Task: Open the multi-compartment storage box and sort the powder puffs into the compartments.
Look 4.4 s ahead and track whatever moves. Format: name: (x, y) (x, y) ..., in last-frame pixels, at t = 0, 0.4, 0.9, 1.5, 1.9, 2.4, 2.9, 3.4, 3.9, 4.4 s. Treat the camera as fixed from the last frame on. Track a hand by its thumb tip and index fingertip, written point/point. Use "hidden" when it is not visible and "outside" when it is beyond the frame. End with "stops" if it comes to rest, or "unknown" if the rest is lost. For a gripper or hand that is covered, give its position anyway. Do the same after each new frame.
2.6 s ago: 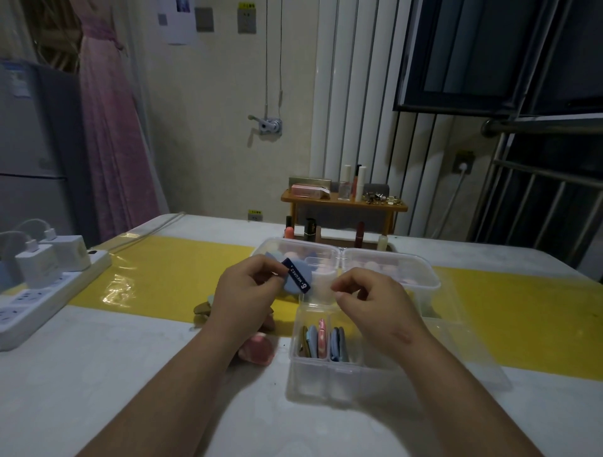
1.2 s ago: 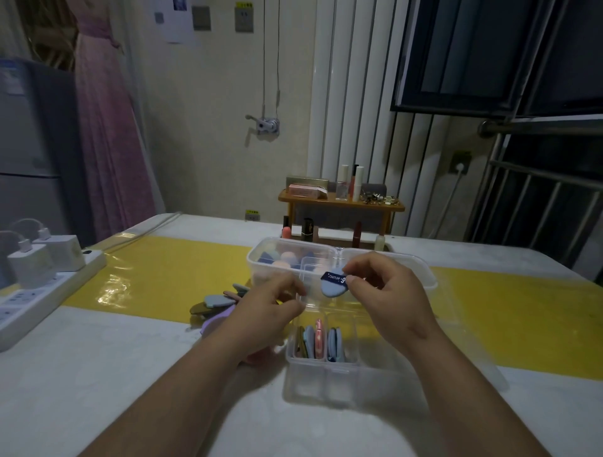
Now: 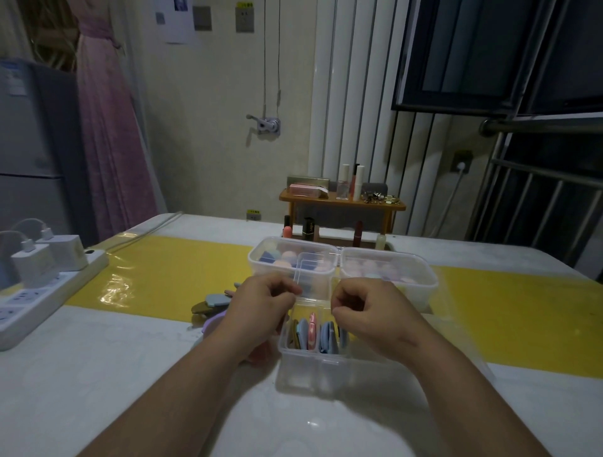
light blue puff with teal ribbon: hidden hidden hidden hidden hidden (281, 272) (314, 281) (351, 296) (361, 340) (356, 345)
left hand: (290, 293)/(299, 291) (291, 293)/(300, 291) (242, 285)/(251, 266) (279, 300)/(267, 292) (274, 290)/(266, 288) (264, 271)/(275, 264) (302, 285)/(304, 269) (296, 295)/(300, 292) stops
right hand: (332, 313)/(324, 312) (330, 313)/(326, 316) (341, 289)/(335, 294) (334, 296)/(330, 302) (334, 295)/(329, 302) (336, 295)/(332, 301) (333, 289)/(322, 281) (359, 280)/(354, 283) (353, 310)/(356, 322) (352, 321)/(351, 321)

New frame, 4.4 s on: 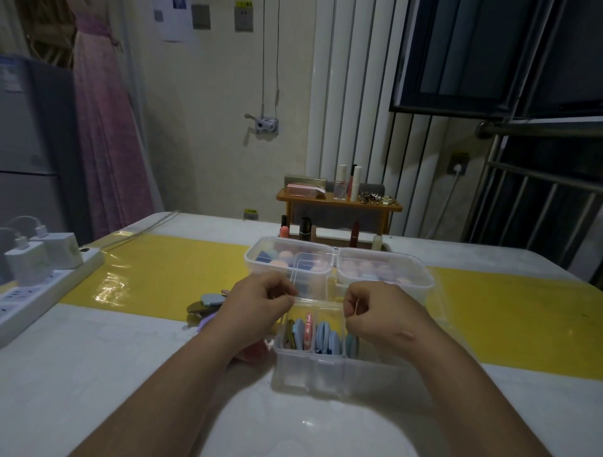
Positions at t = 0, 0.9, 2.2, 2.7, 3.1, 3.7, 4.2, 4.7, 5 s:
dark green puff with light blue ribbon: hidden (255, 299) (288, 269) (311, 279) (335, 292) (367, 320) (362, 343) (354, 345) (352, 345)
left hand: (291, 295)/(297, 295) (236, 296)/(248, 286) (275, 274)/(278, 263) (294, 285)/(300, 275) (290, 291)/(300, 287) (283, 300)/(300, 299) stops
right hand: (348, 321)/(347, 321) (339, 296)/(335, 302) (336, 295)/(332, 300) (332, 292)/(319, 269) (348, 281)/(340, 281) (360, 291)/(361, 303) (349, 314)/(350, 325) (349, 324)/(346, 328) (341, 323)/(346, 322)

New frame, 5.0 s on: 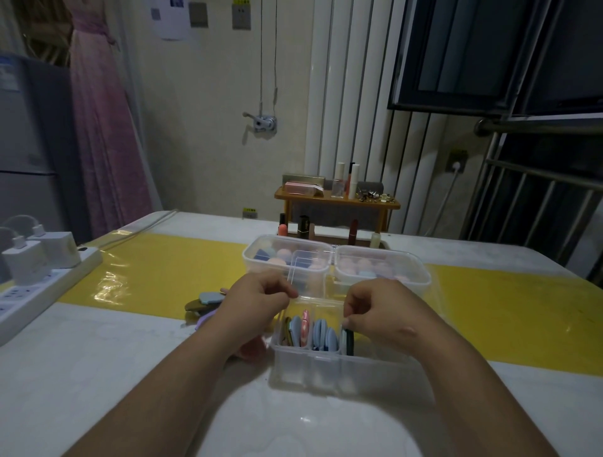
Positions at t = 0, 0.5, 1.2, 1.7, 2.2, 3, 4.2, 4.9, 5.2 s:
dusty pink triangular puff: hidden hidden hidden hidden (267, 273) (309, 274) (364, 316) (354, 333) (352, 340)
left hand: (281, 298)/(297, 297) (269, 290)/(287, 286) (232, 278)/(234, 271) (236, 277)/(244, 274) (257, 264)/(264, 261) (290, 268)/(300, 255) (319, 320)/(345, 318) (336, 332)/(352, 335) (339, 329)/(353, 332)
right hand: (339, 320)/(344, 319) (337, 308)/(346, 309) (333, 289)/(333, 295) (337, 286)/(334, 292) (334, 287)/(333, 289) (332, 282)/(325, 268) (359, 291)/(356, 301) (349, 310)/(342, 319) (343, 320)/(349, 317)

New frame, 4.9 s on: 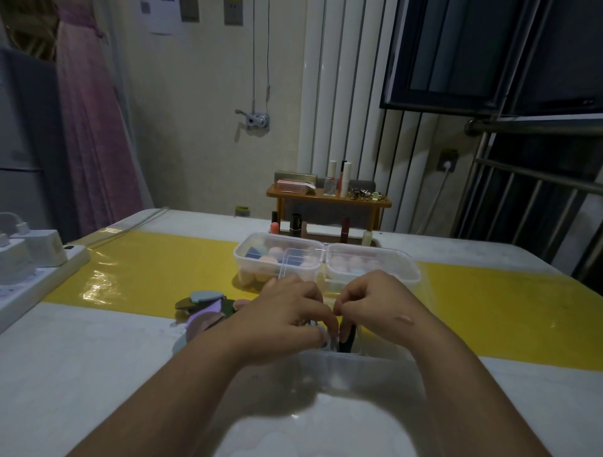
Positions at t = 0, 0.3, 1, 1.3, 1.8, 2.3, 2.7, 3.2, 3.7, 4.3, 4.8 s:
dusty pink triangular puff: (345, 330) (343, 337) (343, 338) (344, 343) (330, 337) (328, 324) stops
light blue puff with teal ribbon: (205, 297) (205, 297) (205, 297) (205, 297) (205, 297) hidden hidden hidden (263, 259) (299, 275) (353, 300)
clear multi-compartment storage box: (345, 347) (345, 347) (345, 347) (345, 347) (335, 342) stops
left hand: (327, 329)/(342, 332) (330, 326)/(344, 329) (307, 322)/(326, 329) (326, 332)/(324, 333) (311, 355)/(293, 345) (241, 278)/(262, 267) (219, 290)/(221, 276) (228, 253)/(222, 266) (248, 247)/(250, 249) (284, 267)/(282, 269) (292, 283)/(294, 289)
right hand: (340, 308)/(332, 316) (334, 317)/(340, 314) (331, 318)/(343, 314) (337, 326)/(342, 327) (321, 316)/(328, 321) (333, 288)/(330, 297) (331, 288)/(327, 295) (332, 283)/(328, 290) (332, 281)/(326, 285) (319, 281)/(309, 274) (356, 280)/(355, 284)

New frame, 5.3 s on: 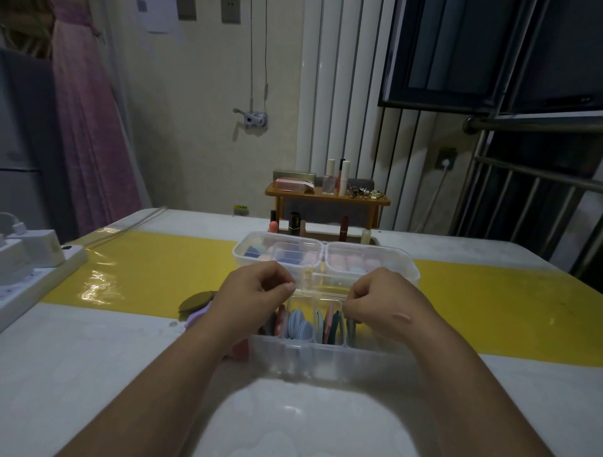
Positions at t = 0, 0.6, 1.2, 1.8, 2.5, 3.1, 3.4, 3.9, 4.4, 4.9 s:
dusty pink triangular puff: hidden hidden hidden (250, 280) (289, 264) (326, 278) (364, 311) (358, 334) (353, 337) (351, 332)
left hand: (289, 284)/(293, 289) (284, 276)/(291, 278) (252, 286)/(244, 286) (252, 262)/(247, 273) (274, 267)/(283, 260) (298, 284)/(307, 269) (294, 281)/(300, 277) (286, 277)/(294, 273) (267, 271)/(278, 269) (227, 280)/(237, 273)
right hand: (343, 305)/(347, 318) (348, 301)/(346, 311) (338, 295)/(329, 300) (339, 291)/(329, 297) (339, 286)/(329, 284) (341, 274)/(332, 275) (357, 281)/(360, 294) (348, 304)/(350, 314) (348, 318)/(346, 311) (352, 311)/(344, 313)

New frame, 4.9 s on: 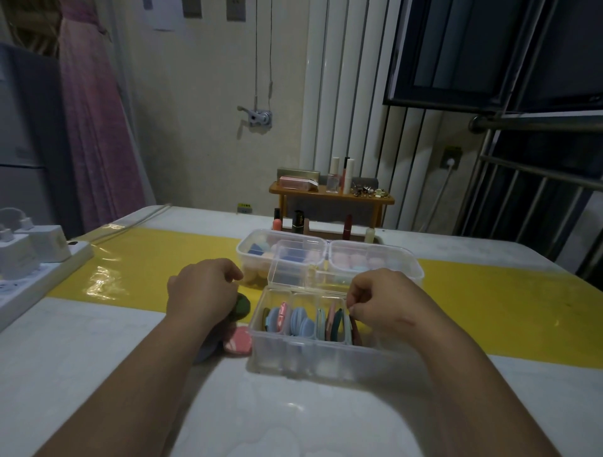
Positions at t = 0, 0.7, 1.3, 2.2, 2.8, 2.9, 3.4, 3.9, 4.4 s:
olive green puff with black ribbon: (240, 306) (248, 286) (255, 265) (303, 267) (311, 271) (313, 273) (336, 275) (361, 303) (366, 319)
left hand: (230, 277)/(241, 270) (242, 283)/(239, 291) (246, 249)/(243, 245) (285, 269)/(293, 262) (294, 274)/(301, 268) (295, 274)/(303, 269) (298, 274)/(304, 270) (298, 281)/(302, 280) (299, 282)/(302, 281)
right hand: (355, 309)/(348, 311) (347, 292)/(343, 297) (343, 286)/(341, 290) (329, 273)/(327, 253) (328, 270)/(316, 255) (330, 269)/(317, 259) (349, 262)/(340, 262) (360, 277)/(359, 289) (358, 289)/(358, 303)

